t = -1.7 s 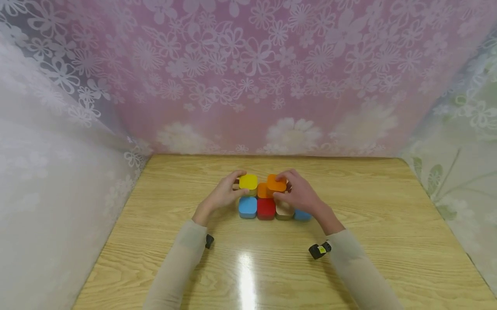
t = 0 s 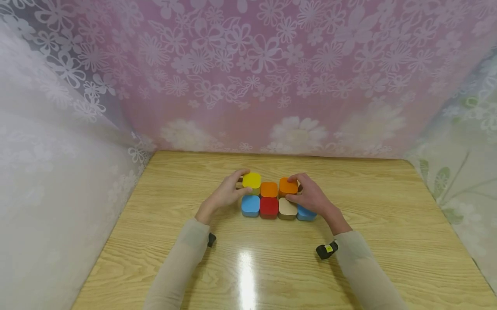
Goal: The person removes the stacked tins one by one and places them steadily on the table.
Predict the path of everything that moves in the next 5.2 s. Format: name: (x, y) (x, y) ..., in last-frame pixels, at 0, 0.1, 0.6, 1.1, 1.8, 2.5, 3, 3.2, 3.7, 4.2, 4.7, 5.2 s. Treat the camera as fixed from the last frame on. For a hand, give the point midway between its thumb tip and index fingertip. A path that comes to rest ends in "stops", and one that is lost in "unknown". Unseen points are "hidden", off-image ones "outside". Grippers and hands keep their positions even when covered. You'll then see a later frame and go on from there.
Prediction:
right hand: (291, 189) (291, 189) (290, 189) (290, 191) (290, 192) (290, 192) (289, 187) (284, 186) (261, 188) (260, 188) (259, 188) (264, 181)

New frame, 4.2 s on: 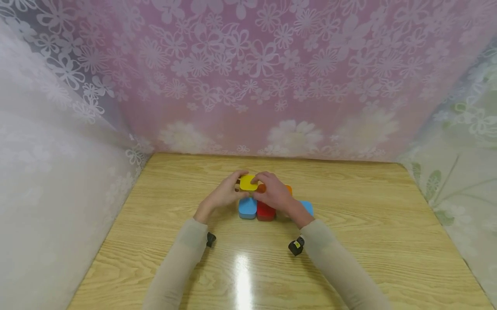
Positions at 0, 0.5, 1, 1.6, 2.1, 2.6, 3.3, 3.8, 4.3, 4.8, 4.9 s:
yellow square tin: (248, 183) (249, 184) (255, 182) (274, 179) (288, 178) (301, 180) (305, 189) (303, 190) stops
right hand: (257, 189) (256, 190) (262, 182) (280, 179) (294, 178) (308, 180) (312, 187) (310, 189) stops

